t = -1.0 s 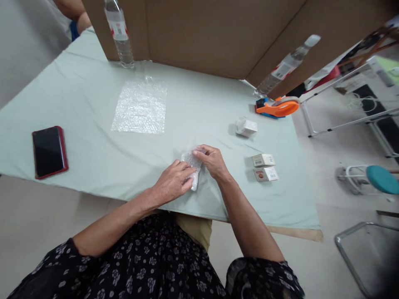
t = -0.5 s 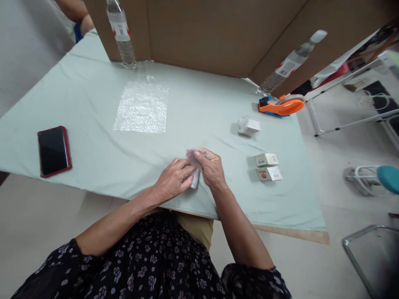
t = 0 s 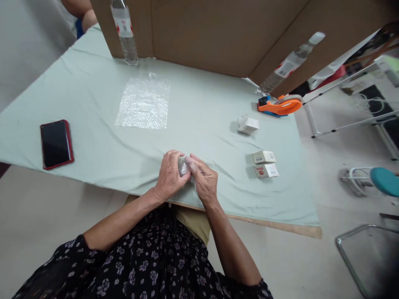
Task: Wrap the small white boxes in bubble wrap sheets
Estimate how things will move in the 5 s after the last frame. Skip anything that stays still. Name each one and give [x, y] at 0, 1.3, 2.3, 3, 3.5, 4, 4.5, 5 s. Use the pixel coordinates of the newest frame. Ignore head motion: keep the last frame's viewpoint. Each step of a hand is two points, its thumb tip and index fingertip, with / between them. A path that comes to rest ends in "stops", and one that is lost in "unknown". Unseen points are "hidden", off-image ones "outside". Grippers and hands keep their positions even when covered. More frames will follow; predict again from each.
small white box in bubble wrap: [185, 165] [190, 158] [191, 158] [190, 158] [190, 159] [191, 160] [192, 160] [190, 162]
left hand: [187, 167]/[185, 154] [188, 158]/[192, 153] [186, 156]/[192, 143] [188, 157]/[194, 143] [188, 158]/[194, 143] [190, 157]/[196, 144] stops
right hand: [190, 164]/[185, 159] [191, 158]/[184, 150] [198, 156]/[201, 150] [196, 152]/[194, 152] [197, 152]/[194, 153] [200, 156]/[199, 153] [200, 153]/[202, 147] [194, 156]/[190, 155]

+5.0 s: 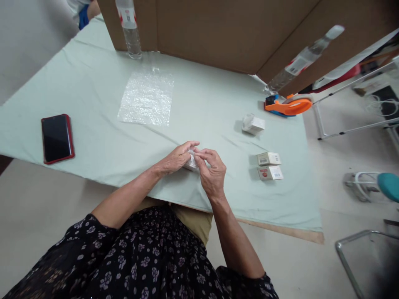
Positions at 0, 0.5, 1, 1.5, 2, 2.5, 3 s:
small white box in bubble wrap: [192, 161] [189, 161] [188, 161] [189, 161] [192, 160] [201, 160] [221, 126]
left hand: [194, 156]/[201, 145] [189, 164]/[199, 148] [190, 168]/[198, 153] [190, 168]/[198, 151] [186, 168]/[196, 151] [201, 161]/[201, 150] [224, 125]/[222, 118]
right hand: [197, 156]/[193, 155] [195, 163]/[189, 162] [194, 162]/[189, 163] [196, 162]/[190, 160] [214, 174]/[211, 170] [218, 175]/[215, 171] [229, 179]/[225, 175]

